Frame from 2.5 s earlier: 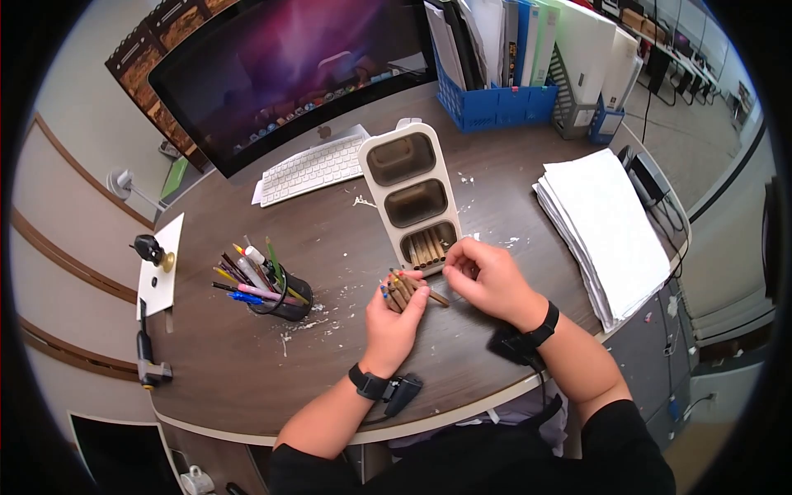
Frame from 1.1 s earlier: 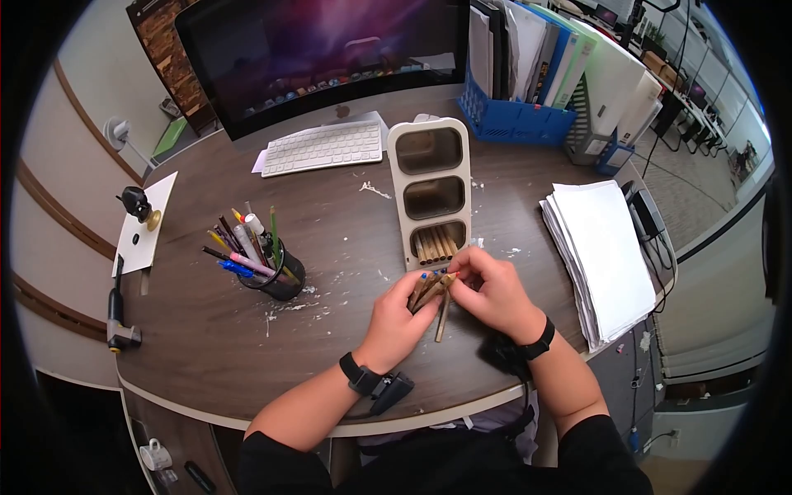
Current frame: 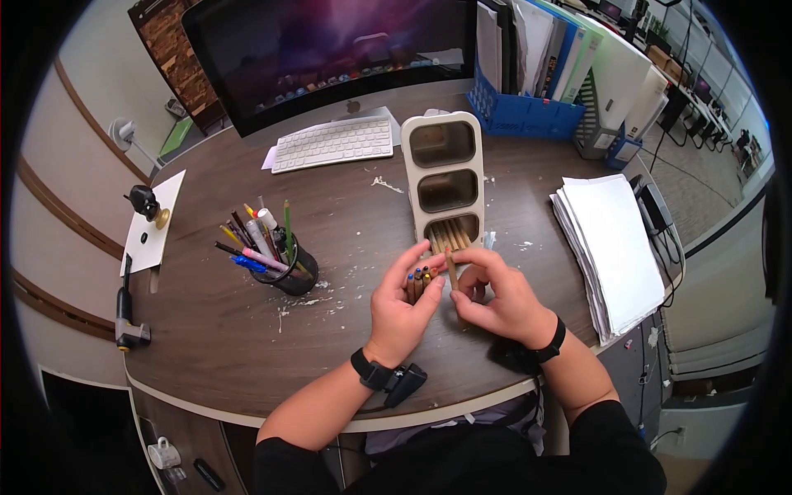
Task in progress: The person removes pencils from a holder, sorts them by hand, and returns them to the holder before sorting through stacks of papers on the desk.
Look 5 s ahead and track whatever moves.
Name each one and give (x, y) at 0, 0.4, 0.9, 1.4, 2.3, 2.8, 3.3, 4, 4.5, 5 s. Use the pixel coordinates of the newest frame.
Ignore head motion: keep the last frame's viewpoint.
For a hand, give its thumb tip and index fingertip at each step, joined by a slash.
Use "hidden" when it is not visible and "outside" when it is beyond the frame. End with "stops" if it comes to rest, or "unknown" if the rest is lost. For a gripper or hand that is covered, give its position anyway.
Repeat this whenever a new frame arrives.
bunch of wooden colored pencils: (421, 281) (436, 287) (432, 286) (430, 277) (408, 277) (403, 276) (412, 281) (401, 287) (420, 299) (414, 305)
left hand: (439, 281)/(424, 242) (451, 290)/(452, 271) (448, 288)/(448, 263) (438, 280)/(436, 255) (426, 269)/(426, 254) (417, 260)/(410, 235) (434, 276)/(430, 258) (387, 271)/(375, 259) (443, 293)/(432, 287) (444, 305)/(427, 286)
right hand: (456, 297)/(456, 257) (456, 292)/(453, 249) (447, 309)/(443, 290) (446, 302)/(446, 298) (441, 220)/(447, 200) (434, 229)/(435, 204) (504, 204)/(490, 195) (445, 310)/(441, 305) (435, 327)/(429, 298) (432, 338)/(415, 307)

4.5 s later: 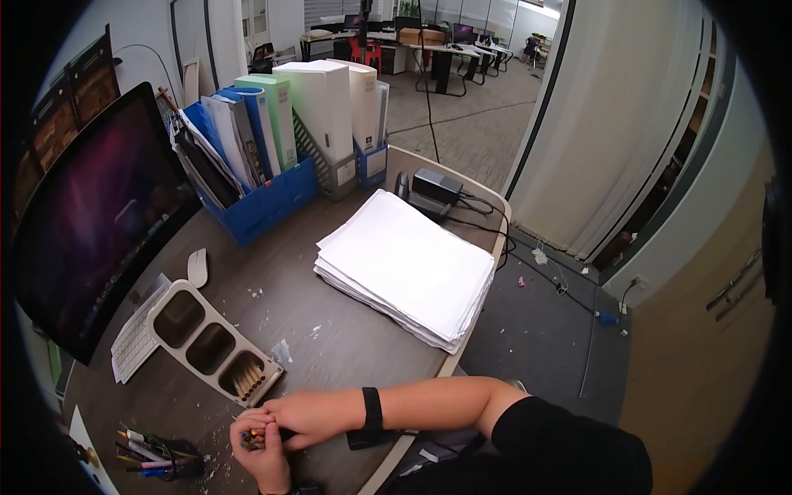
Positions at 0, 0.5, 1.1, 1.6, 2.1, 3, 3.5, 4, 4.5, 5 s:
bunch of wooden colored pencils: (257, 437) (252, 448) (240, 428) (238, 434) (238, 434) (200, 367) (203, 360) (216, 342) (265, 251) (265, 251)
beige three-compartment pencil holder: (210, 348) (210, 348) (210, 348) (210, 348) (210, 348) (211, 343) (213, 340) (211, 339) (212, 339) (254, 257)
left hand: (270, 422)/(258, 423) (262, 440)/(248, 429) (223, 418)/(243, 407) (224, 419)/(243, 405) (232, 421)/(241, 409) (246, 406)/(216, 385) (250, 405)/(215, 381) (250, 407)/(213, 382) (252, 412)/(222, 380) (256, 408)/(226, 382)
right hand: (289, 448)/(268, 428) (291, 458)/(264, 442) (263, 438)/(247, 415) (254, 433)/(243, 419) (261, 445)/(246, 425) (218, 386)/(200, 355) (230, 375)/(212, 335) (215, 363)/(199, 354) (234, 388)/(216, 315) (257, 301)/(261, 231)

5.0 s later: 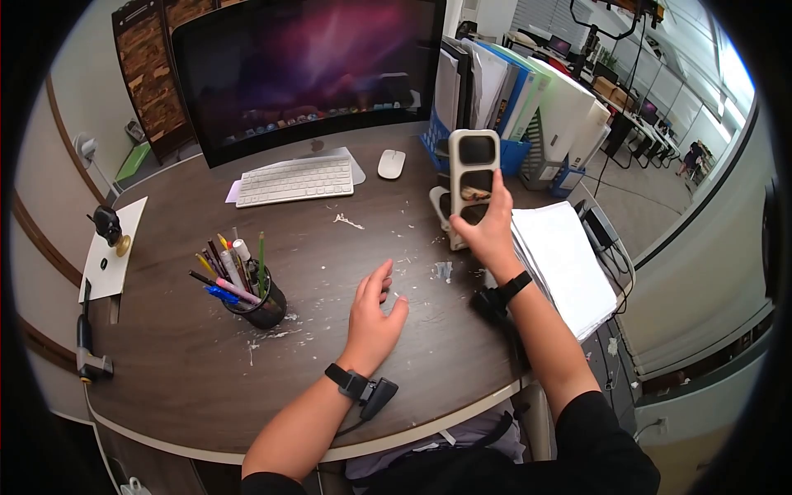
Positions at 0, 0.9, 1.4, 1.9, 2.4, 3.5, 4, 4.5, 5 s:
black mesh pen cup with pens: (257, 301) (257, 301) (257, 301) (260, 289) (182, 255) stops
thick stack of white papers: (567, 266) (567, 266) (567, 266) (559, 271) (561, 272) (563, 284) (548, 345) (397, 332) (404, 300)
left hand: (401, 299)/(389, 262) (374, 288)/(376, 265) (219, 340)/(207, 335) (263, 303)/(238, 272) (194, 260)/(172, 243) (549, 316)/(531, 300) (520, 411)/(508, 375) (363, 412)/(356, 375) (337, 322)/(345, 332)
right hand: (457, 218)/(502, 170) (507, 370)/(510, 344) (610, 302)/(618, 291) (602, 294)/(609, 286) (601, 297)/(606, 290) (606, 300)/(590, 303) (580, 393)/(567, 381) (458, 367)/(441, 356) (450, 302)/(462, 308)

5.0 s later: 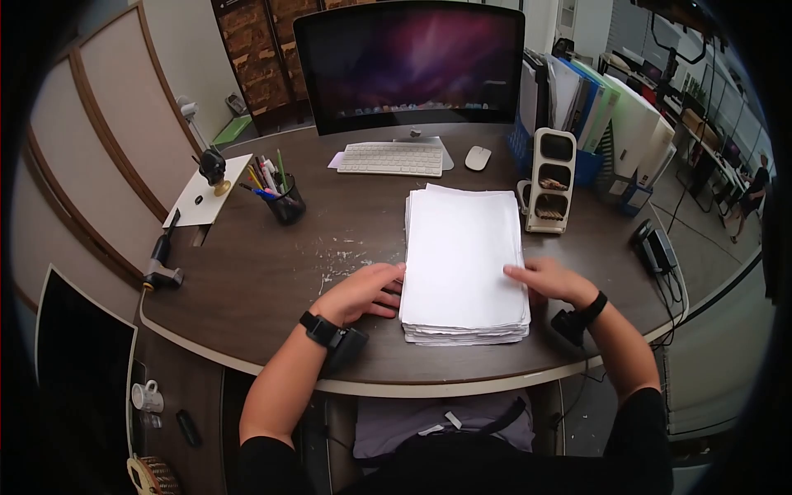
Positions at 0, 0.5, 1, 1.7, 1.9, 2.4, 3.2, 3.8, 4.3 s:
thick stack of white papers: (464, 262) (470, 273) (482, 288) stops
white paper sheet: hidden (467, 264) (455, 265) (343, 254) (346, 257) (342, 268) (346, 272) (350, 283) (355, 297)
left hand: (403, 266)/(408, 282) (421, 290)/(404, 282) (386, 283)/(386, 284) (299, 275)/(296, 278) (301, 280)/(296, 286) (283, 276)/(283, 279) (300, 301)/(294, 290) (322, 327)/(303, 317) (394, 350)/(397, 332)
right hand: (504, 276)/(515, 290) (499, 282)/(522, 260) (509, 289)/(527, 261) (521, 279)/(524, 264) (528, 284)/(526, 272) (568, 278)/(566, 275) (571, 276)/(570, 275) (598, 262)/(597, 262) (585, 273)/(588, 264)

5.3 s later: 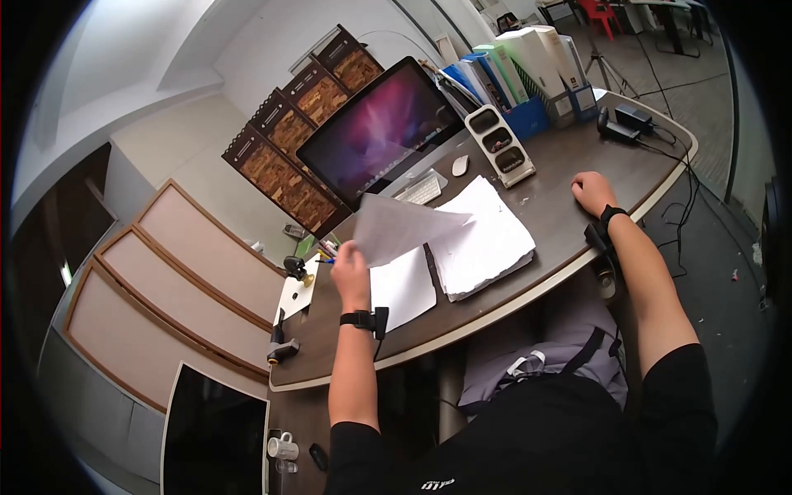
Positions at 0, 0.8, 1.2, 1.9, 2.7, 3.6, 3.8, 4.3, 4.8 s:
white paper sheet: (402, 226) (401, 276) (401, 277) (408, 282) (408, 282) hidden hidden hidden hidden
white paper sheet: hidden (478, 234) (478, 234) (476, 234) (433, 227) (398, 277) (396, 278) (395, 286) hidden
white paper sheet: hidden hidden hidden hidden hidden (474, 234) (470, 236) (431, 241) (379, 290)
left hand: (355, 250)/(354, 243) (379, 316)/(382, 307) (381, 316)/(386, 308) (461, 295)/(459, 271) (402, 259)/(406, 251) (381, 321)/(386, 310) (392, 320)/(388, 303) (390, 325)/(376, 317) (354, 326)/(345, 315)
right hand: (576, 184)/(575, 185) (577, 185)/(577, 186) (577, 186)/(577, 186) (577, 186)/(577, 187) (576, 186)/(577, 187) (533, 215)/(537, 222) (513, 237)/(530, 231) (481, 218)/(474, 214) (415, 284)/(418, 269)

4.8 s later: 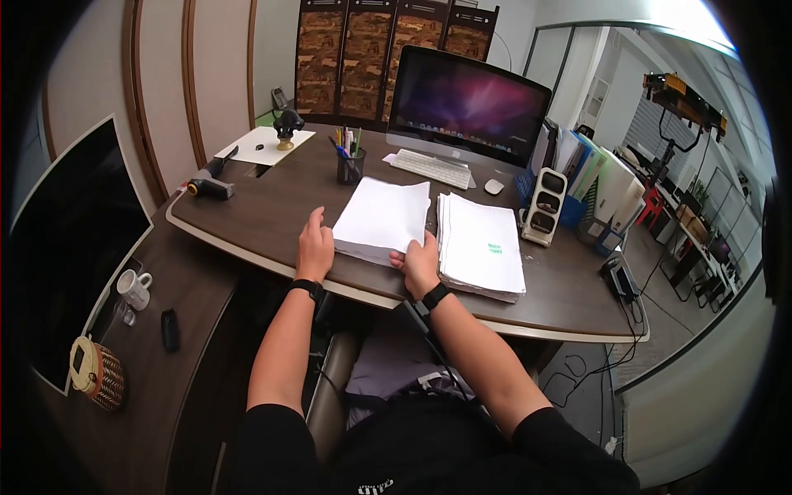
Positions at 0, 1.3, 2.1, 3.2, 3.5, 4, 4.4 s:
white paper sheet: (384, 217) (409, 217) (409, 217) hidden hidden hidden hidden
white paper sheet with green marks: (481, 243) (496, 242) (445, 232) (389, 220) stops
white paper sheet with yellow stain: hidden hidden (499, 244) (491, 242) (510, 238) (493, 227) (410, 195)
left hand: (323, 226)/(320, 208) (451, 267)/(440, 262) (392, 237)/(392, 236) (413, 250)/(410, 251) (462, 276)/(459, 284) (446, 265)/(450, 266) (358, 228)/(362, 226)
right hand: (412, 240)/(418, 229) (530, 270)/(527, 271) (530, 274)/(524, 275) (532, 273)/(528, 279) (546, 276)/(545, 270) (525, 284)/(522, 283) (538, 271)/(536, 275)

